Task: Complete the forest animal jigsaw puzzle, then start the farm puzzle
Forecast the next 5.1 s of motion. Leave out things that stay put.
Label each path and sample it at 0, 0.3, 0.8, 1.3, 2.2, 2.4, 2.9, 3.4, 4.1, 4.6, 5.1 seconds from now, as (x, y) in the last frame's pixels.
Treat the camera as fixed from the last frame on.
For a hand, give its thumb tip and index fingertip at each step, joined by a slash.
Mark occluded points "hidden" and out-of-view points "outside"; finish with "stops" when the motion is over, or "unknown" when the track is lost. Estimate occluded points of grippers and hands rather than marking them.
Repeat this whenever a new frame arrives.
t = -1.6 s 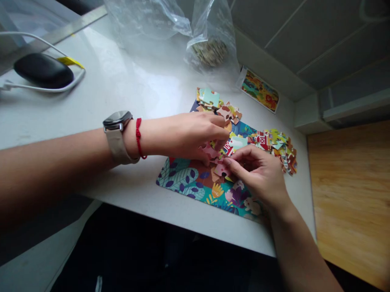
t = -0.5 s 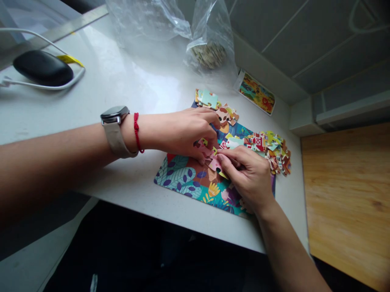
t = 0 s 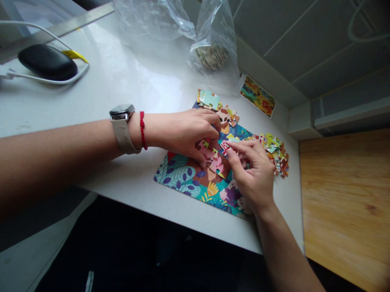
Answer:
pink pig body puzzle piece: (205, 151) (207, 152) (198, 159) (202, 159) (207, 172) (209, 174) (209, 175) (205, 177) (205, 177) (194, 161) (194, 158)
pink pig head puzzle piece: (218, 165) (218, 165) (219, 168) (229, 160) (221, 157) (217, 159) (212, 161) (212, 166) (212, 165) (202, 175) (203, 172)
left hand: (208, 160)/(214, 151) (206, 159)/(215, 147) (196, 151)/(212, 160) (199, 167)/(209, 155) (207, 178)/(237, 146) (207, 178)/(246, 141) (205, 181)/(250, 138) (196, 186)/(225, 158) (197, 186)/(222, 163) (214, 145)/(211, 146) (229, 137)/(217, 143)
right hand: (229, 150)/(224, 143) (229, 155)/(228, 149) (222, 168)/(225, 163) (234, 153)/(236, 145) (224, 157)/(220, 143) (221, 157)/(218, 144) (215, 158)/(219, 151) (250, 144)/(247, 151) (235, 149)/(232, 153) (204, 180)/(209, 159) (212, 174)/(210, 166)

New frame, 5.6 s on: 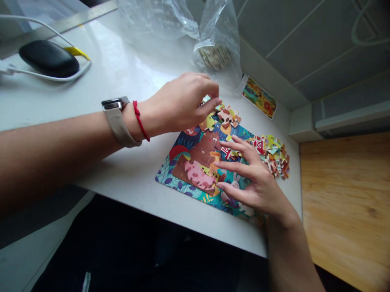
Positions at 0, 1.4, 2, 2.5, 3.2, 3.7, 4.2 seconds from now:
left hand: (223, 102)/(220, 107) (228, 150)/(228, 154) (232, 137)/(232, 142) (223, 117)/(224, 120) (216, 131)/(225, 129) (225, 124)/(224, 131) (229, 137)/(227, 144)
right hand: (220, 178)/(214, 166) (343, 147)/(297, 141) (306, 139)/(272, 147) (321, 144)/(277, 151) (288, 153)/(270, 171) (327, 151)/(300, 157) (278, 175)/(283, 168)

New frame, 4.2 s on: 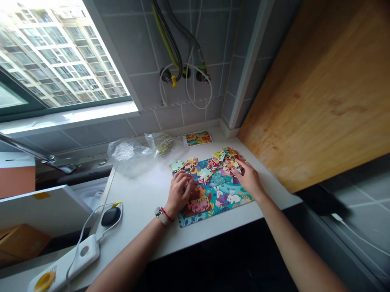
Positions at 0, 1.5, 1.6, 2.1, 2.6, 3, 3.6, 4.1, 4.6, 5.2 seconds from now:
red barn door puzzle piece: (202, 180) hidden hidden hidden (202, 174) (204, 175) (203, 176) (199, 175) stops
red barn window puzzle piece: (213, 165) (214, 165) (215, 166) (216, 162) (214, 169) (219, 168) (218, 169) (207, 173) stops
pale mint puzzle piece: (205, 174) (195, 165) (193, 165) (190, 163) stops
left hand: (192, 180)/(195, 182) (197, 176)/(197, 171) (195, 175)/(195, 170) (188, 174)/(191, 168) (199, 178)/(202, 174) (204, 184)/(205, 184) (203, 182)/(202, 174) (198, 180)/(199, 171) (195, 178)/(198, 170) (195, 177)/(197, 171)
right hand: (232, 169)/(233, 162) (214, 166)/(208, 162) (217, 167)/(212, 162) (213, 163)/(214, 155) (213, 166)/(211, 166) (219, 171)/(217, 164) (215, 165)/(217, 160) (208, 169)/(210, 168) stops

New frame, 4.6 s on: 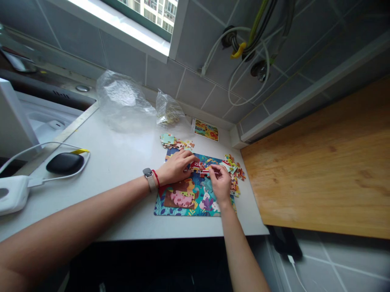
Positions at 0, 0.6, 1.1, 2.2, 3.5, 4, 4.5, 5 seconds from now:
red barn door puzzle piece: (196, 166) (196, 166) (198, 164) (200, 165) (198, 165) (198, 166) (205, 167) hidden
left hand: (190, 169)/(198, 163) (190, 168)/(196, 163) (192, 167)/(197, 164) (193, 168)/(198, 164) (192, 169)/(197, 168) (191, 171)/(197, 171) (196, 181)/(207, 174) (198, 183)/(201, 185)
right hand: (211, 168)/(210, 166) (211, 168)/(210, 167) (207, 169)/(208, 162) (214, 166)/(214, 161) (209, 168)/(208, 163) (223, 168)/(219, 167) (243, 170)/(236, 170) (217, 187)/(220, 177)

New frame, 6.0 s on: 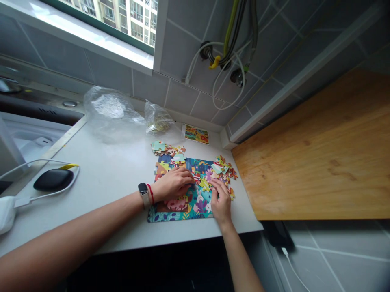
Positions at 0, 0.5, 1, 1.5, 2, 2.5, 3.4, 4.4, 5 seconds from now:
white and green puzzle piece: hidden hidden hidden hidden hidden hidden (225, 170) (219, 195) (209, 196)
left hand: (191, 184)/(195, 184) (191, 185)/(193, 186) (191, 185)/(193, 186) (190, 184)/(193, 186) (190, 183)/(196, 176) (190, 172)/(194, 168) (194, 183)/(190, 185) (194, 183)/(192, 182) (196, 186)/(200, 184)
right hand: (215, 187)/(208, 181) (206, 187)/(205, 179) (209, 184)/(210, 176) (212, 178)/(216, 182) (217, 180)/(222, 194) (218, 182)/(221, 197) (224, 177)/(228, 170) (226, 200)/(223, 194) (216, 200)/(211, 194)

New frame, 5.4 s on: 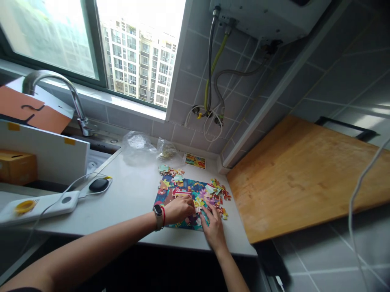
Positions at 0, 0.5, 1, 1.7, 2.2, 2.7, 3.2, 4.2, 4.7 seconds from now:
left hand: (192, 214)/(194, 217) (191, 218)/(193, 217) (195, 217)/(194, 219) (187, 200)/(191, 200) (181, 195)/(186, 198) (182, 196)/(187, 198) (184, 197)/(186, 198) (181, 184)/(185, 185) (170, 173)/(176, 169)
right hand: (202, 215)/(199, 206) (202, 215)/(200, 205) (201, 217)/(197, 205) (199, 217)/(198, 205) (204, 218)/(198, 205) (203, 216)/(200, 205) (204, 215)/(201, 207) (218, 215)/(222, 207) (191, 191)/(193, 184)

